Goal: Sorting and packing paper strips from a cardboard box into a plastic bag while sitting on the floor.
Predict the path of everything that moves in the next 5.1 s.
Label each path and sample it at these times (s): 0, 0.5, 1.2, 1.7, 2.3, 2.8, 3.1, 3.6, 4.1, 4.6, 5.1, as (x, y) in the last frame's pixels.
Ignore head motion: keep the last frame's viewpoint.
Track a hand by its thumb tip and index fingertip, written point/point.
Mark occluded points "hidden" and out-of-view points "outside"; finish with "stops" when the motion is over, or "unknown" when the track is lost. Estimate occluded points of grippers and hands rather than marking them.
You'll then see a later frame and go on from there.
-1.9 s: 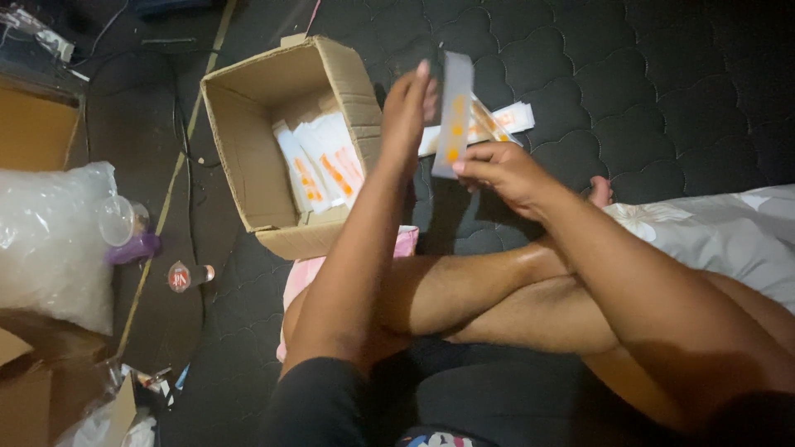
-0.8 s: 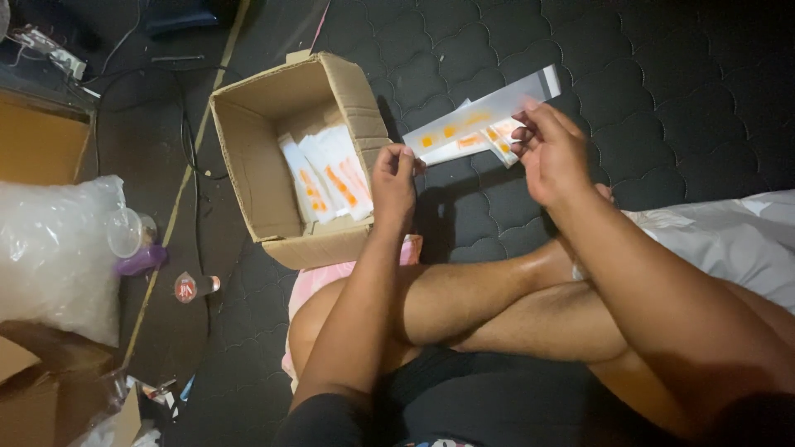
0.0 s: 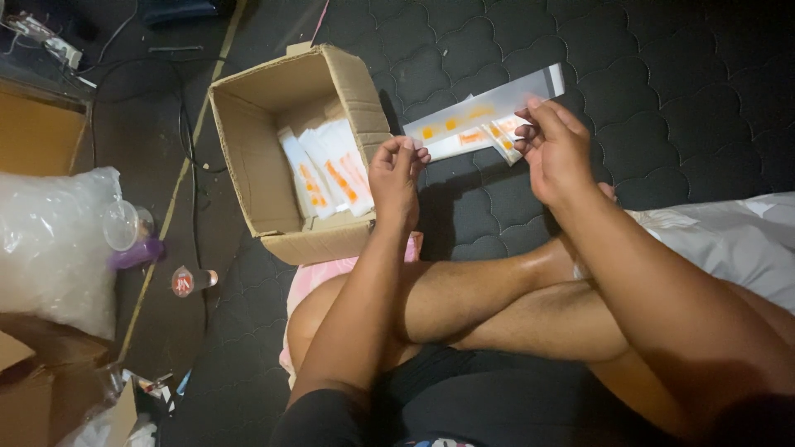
translucent strip with orange print: (484, 110) (473, 166) (449, 147) (444, 146) (480, 141) (467, 114) (467, 112) (465, 112) (495, 131) (495, 125) (464, 120)
left hand: (407, 140)/(409, 137) (463, 150)/(458, 127) (407, 79)/(395, 50) (407, 71)/(394, 47) (443, 164)/(438, 158) (409, 144)/(405, 139) (407, 142)/(406, 138) (405, 142)/(404, 138) (454, 162)/(454, 157) (445, 157)/(441, 150) (411, 152)/(410, 146)
right hand: (533, 104)/(530, 103) (470, 152)/(468, 160) (460, 181)/(462, 191) (457, 188)/(452, 192) (455, 160)/(457, 168) (537, 101)/(530, 104) (540, 100)/(530, 102) (537, 101)/(528, 102) (469, 151)/(472, 149) (475, 144)/(479, 137) (539, 102)/(537, 99)

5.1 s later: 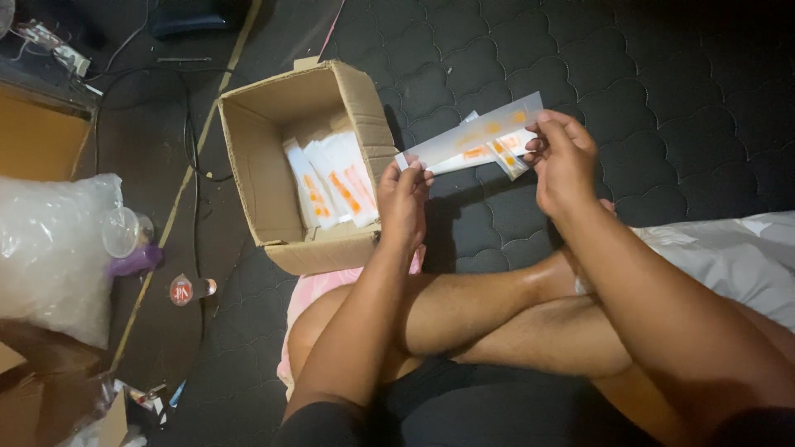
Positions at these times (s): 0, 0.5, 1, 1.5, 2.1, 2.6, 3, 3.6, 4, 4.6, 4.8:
translucent strip with orange print: (470, 134) (463, 135) (471, 193) (439, 139) (438, 129) (490, 140) (494, 146) (486, 121) (486, 121) (480, 127) (480, 120)
left hand: (417, 164)/(416, 158) (405, 160)/(409, 156) (457, 160)/(454, 167) (421, 83)/(420, 90) (424, 74)/(423, 76) (450, 172)/(454, 175) (447, 169)/(452, 175) (410, 156)/(416, 161) (409, 156)/(415, 159) (404, 155)/(411, 161) (409, 143)/(414, 150)
right hand: (543, 118)/(541, 116) (536, 122)/(535, 118) (464, 170)/(464, 165) (461, 188)/(457, 187) (455, 198)/(461, 210) (453, 171)/(452, 169) (461, 165)/(461, 166) (544, 112)/(535, 114) (544, 114)/(535, 117) (536, 124)/(532, 132) (533, 115)/(531, 124)

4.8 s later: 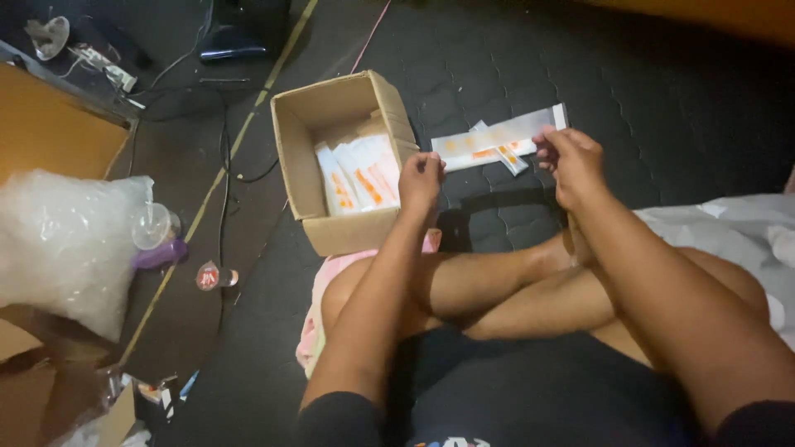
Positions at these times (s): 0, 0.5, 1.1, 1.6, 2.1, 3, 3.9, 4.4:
translucent strip with orange print: (499, 133) (491, 116) (494, 172) (491, 188) (471, 207) (466, 189) (498, 175) (506, 164)
left hand: (435, 154)/(438, 160) (422, 140)/(427, 144) (432, 203)/(431, 200) (433, 211)/(429, 205) (437, 191)/(438, 185) (435, 127)/(435, 118) (477, 209)/(471, 202) (459, 193)/(456, 188)
right hand: (547, 128)/(545, 136) (540, 107)/(539, 108) (542, 163)/(545, 163) (535, 183)/(539, 176) (525, 177)/(530, 157) (480, 225)/(478, 226) (486, 193)/(483, 192) (503, 175)/(502, 174)

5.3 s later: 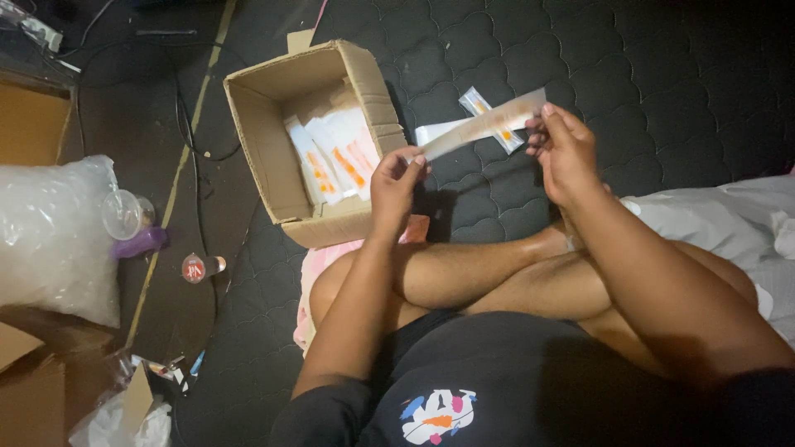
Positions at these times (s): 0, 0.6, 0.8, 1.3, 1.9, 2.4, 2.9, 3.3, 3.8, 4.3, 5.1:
translucent strip with orange print: (482, 125) (505, 143) (502, 144) (468, 126) (466, 126) (447, 162) (464, 162) (445, 137) (443, 131) (476, 149) (489, 139)
left hand: (422, 157)/(421, 151) (446, 175)/(443, 159) (453, 167)/(448, 161) (415, 157)/(413, 152) (410, 155)/(411, 153) (428, 155)/(427, 148) (455, 137)/(454, 129) (421, 84)/(424, 77) (420, 75)/(422, 72) (445, 163)/(450, 166) (462, 179)/(465, 182)
right hand: (547, 110)/(536, 108) (473, 160)/(477, 163) (471, 159)/(476, 159) (539, 109)/(534, 107) (537, 109)/(531, 105) (500, 137)/(505, 118) (470, 166)/(468, 165) (462, 191)/(454, 188) (462, 193)/(453, 188) (469, 164)/(462, 156) (488, 140)/(484, 139)

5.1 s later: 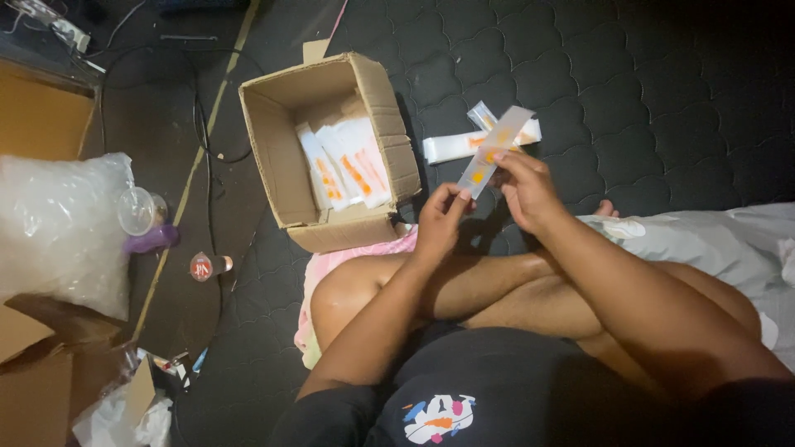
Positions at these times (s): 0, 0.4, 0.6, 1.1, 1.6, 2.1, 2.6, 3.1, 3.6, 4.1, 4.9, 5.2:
translucent strip with orange print: (494, 153) (505, 146) (503, 147) (497, 139) (487, 181) (467, 174) (449, 158) (486, 159) (487, 147) (485, 131) (483, 141) (481, 144)
left hand: (467, 191)/(470, 194) (454, 195)/(457, 201) (447, 193)/(448, 199) (435, 182)/(437, 181) (471, 163)/(470, 159) (437, 117)/(428, 103) (424, 93)/(418, 81) (437, 153)/(429, 150) (442, 172)/(435, 167) (427, 159)/(420, 154) (475, 202)/(461, 165) (476, 198)/(461, 161)
right hand: (494, 154)/(490, 152) (554, 112)/(546, 115) (555, 110)/(548, 112) (550, 111)/(545, 117) (479, 159)/(479, 160) (473, 183)/(472, 187) (466, 202)/(465, 204) (463, 184)/(460, 181) (488, 159)/(485, 155) (550, 115)/(546, 111) (540, 136)/(541, 131) (535, 139)/(535, 135)

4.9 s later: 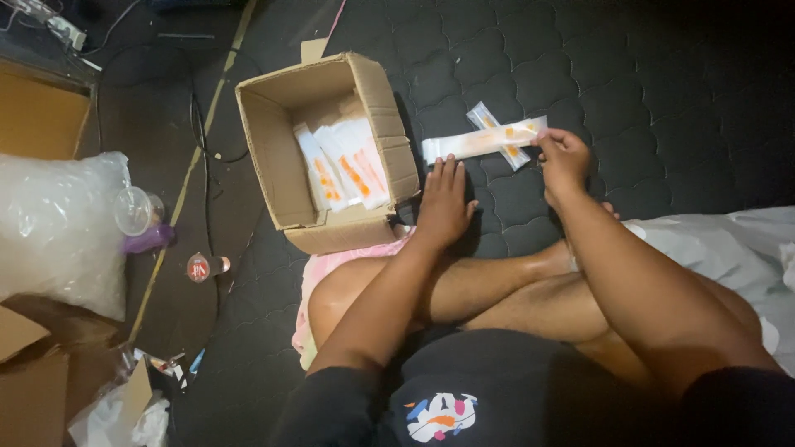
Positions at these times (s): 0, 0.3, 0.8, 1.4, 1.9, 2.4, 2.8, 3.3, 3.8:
short clear packet with orange print: (498, 135) (498, 135) (503, 133) (490, 137) (498, 133) (497, 132) (481, 134) stops
left hand: (475, 202)/(461, 164) (476, 198)/(462, 160) (472, 196)/(460, 161) (472, 194)/(459, 161) (447, 169)/(447, 130) (447, 156)/(451, 147) (451, 159)/(453, 149) (447, 159)/(448, 153) (451, 159)/(458, 140)
right hand: (542, 135)/(543, 131) (536, 138)/(537, 135) (519, 163)/(531, 139) (508, 169)/(505, 151) (528, 157)/(514, 126) (532, 144)/(515, 125) (517, 163)/(498, 135) (524, 145)/(521, 133) (481, 156)/(487, 129)

